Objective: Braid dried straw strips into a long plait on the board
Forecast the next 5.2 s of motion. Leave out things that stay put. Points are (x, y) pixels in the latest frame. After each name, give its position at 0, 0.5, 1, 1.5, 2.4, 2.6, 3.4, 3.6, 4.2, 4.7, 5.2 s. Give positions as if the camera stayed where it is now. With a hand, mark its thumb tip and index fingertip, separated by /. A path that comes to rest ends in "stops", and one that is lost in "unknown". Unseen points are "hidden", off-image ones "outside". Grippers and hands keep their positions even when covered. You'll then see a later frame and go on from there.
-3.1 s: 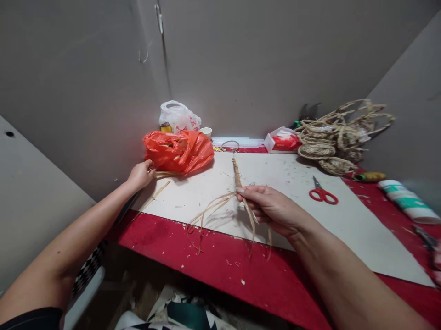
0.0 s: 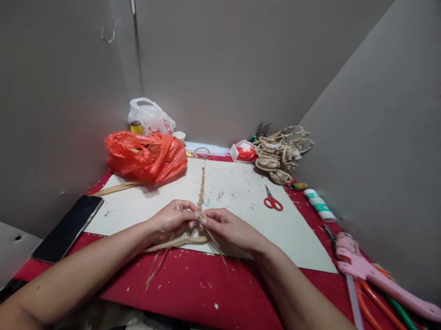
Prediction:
braided straw plait: (202, 192) (199, 192) (201, 194) (197, 195) (193, 196) (194, 194) (198, 197) (197, 199) (195, 198) (196, 193) (198, 195)
thin straw strip: (176, 242) (176, 242) (176, 242) (176, 242) (232, 276) (221, 257) (225, 268) (211, 273) (210, 275) (221, 278) (230, 284)
left hand: (203, 216)/(198, 218) (200, 216)/(197, 219) (202, 213)/(198, 221) (198, 216)/(195, 213) (195, 220)/(193, 217) (195, 220)/(194, 215) (200, 222)/(199, 222) (189, 223)/(183, 233) (190, 249)/(195, 241) (200, 218)/(193, 229) (198, 220)/(191, 229)
right hand: (198, 220)/(195, 231) (202, 218)/(206, 231) (197, 233)/(195, 240) (194, 245)/(190, 254) (210, 225)/(206, 226) (210, 205)/(207, 205) (194, 218)/(197, 232) (192, 218)/(197, 232) (189, 220)/(193, 232) (191, 219)/(196, 232) (195, 222)/(199, 234)

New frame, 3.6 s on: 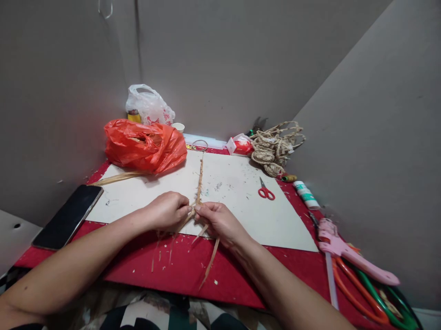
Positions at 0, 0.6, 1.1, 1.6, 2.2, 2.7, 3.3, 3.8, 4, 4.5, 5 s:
thin straw strip: (214, 254) (213, 255) (225, 257) (232, 263) (247, 262) hidden hidden hidden hidden hidden hidden
left hand: (192, 210)/(186, 219) (193, 234)/(196, 227) (203, 205)/(196, 215) (201, 207)/(193, 215) (203, 204)/(196, 214) (202, 205)/(197, 213) (204, 206)/(199, 215) (199, 208)/(195, 216) (197, 206)/(195, 214) (200, 214)/(193, 220) (200, 213)/(192, 218)
right hand: (195, 205)/(199, 218) (192, 207)/(196, 218) (195, 206)/(199, 218) (198, 209)/(201, 220) (207, 204)/(202, 203) (202, 212)/(207, 217) (202, 211)/(206, 217) (202, 212)/(205, 217) (203, 209)/(204, 218) (196, 214)/(199, 225) unknown

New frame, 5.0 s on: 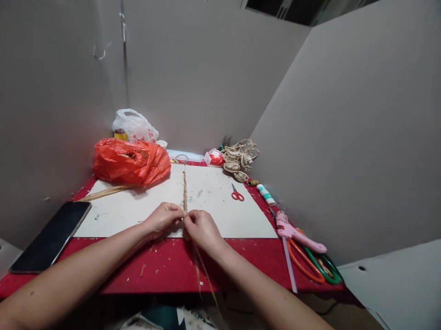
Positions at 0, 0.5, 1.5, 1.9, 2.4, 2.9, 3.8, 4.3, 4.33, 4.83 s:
left hand: (187, 216)/(181, 221) (188, 211)/(181, 216) (188, 214)/(189, 221) (192, 222)/(192, 222) (188, 207)/(187, 216) (188, 212)/(187, 222) (192, 214)/(187, 223) (189, 217)/(186, 225) stops

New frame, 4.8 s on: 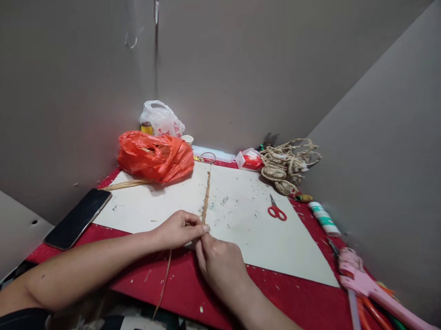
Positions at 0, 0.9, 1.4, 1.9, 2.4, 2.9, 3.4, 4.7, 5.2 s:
braided straw plait: (206, 200) (202, 204) (200, 196) (197, 189) (201, 187) (196, 187) stops
wide dried straw husk: (125, 184) (125, 184) (125, 186) (162, 199) (210, 242) (201, 255) (197, 266) (202, 272) (214, 256)
right hand: (202, 240)/(201, 241) (208, 238)/(209, 244) (140, 192)/(140, 188) (157, 181)/(145, 176) (201, 216)/(196, 199) (191, 231)/(199, 233) (183, 225)/(189, 232) (188, 234)/(190, 242) (200, 215)/(203, 221)

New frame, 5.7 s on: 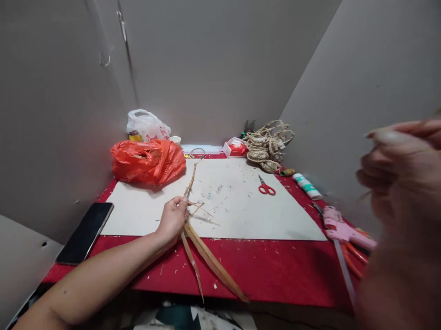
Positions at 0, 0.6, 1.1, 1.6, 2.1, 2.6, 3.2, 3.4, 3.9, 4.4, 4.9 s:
braided straw plait: (190, 186) (190, 185) (194, 187) (198, 189) (198, 190) (200, 193) stops
wide dried straw husk: (210, 260) (237, 249) (143, 216) stops
thin straw strip: (372, 147) (239, 176) (189, 186) (191, 225) (181, 249) (191, 232) (200, 238) (201, 242) (209, 240) (217, 237) (208, 255)
right hand: (356, 139)/(353, 144) (201, 223)/(214, 233) (187, 186)/(184, 194) (207, 209)/(205, 212) (195, 218)/(197, 224) (212, 214)/(217, 221) (208, 216)/(206, 219) (208, 216)/(208, 222) (209, 214)/(209, 220) (209, 212)/(211, 224) (202, 220)/(202, 234)

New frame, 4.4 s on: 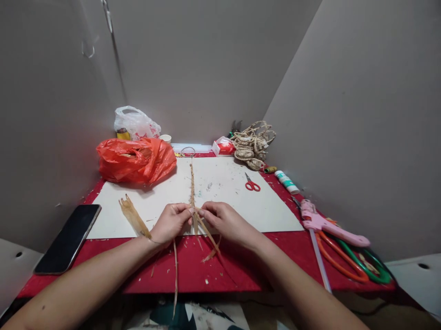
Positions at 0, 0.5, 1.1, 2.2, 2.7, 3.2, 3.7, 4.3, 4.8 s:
wide dried straw husk: (134, 217) (134, 217) (134, 217) (134, 217) (138, 243) (132, 212) stops
thin straw strip: (208, 235) (199, 253) hidden hidden hidden hidden hidden hidden hidden
left hand: (198, 208)/(192, 222) (198, 211)/(200, 219) (200, 212)/(201, 213) (192, 215)/(192, 223) (185, 231)/(188, 230) (195, 208)/(194, 220) (198, 216)/(194, 226) stops
right hand: (200, 211)/(202, 222) (193, 218)/(193, 233) (188, 237)/(191, 239) (195, 211)/(199, 224) (192, 215)/(203, 228) (195, 214)/(196, 223) (197, 219)/(197, 230) (202, 219)/(204, 230) (197, 231)/(193, 233)

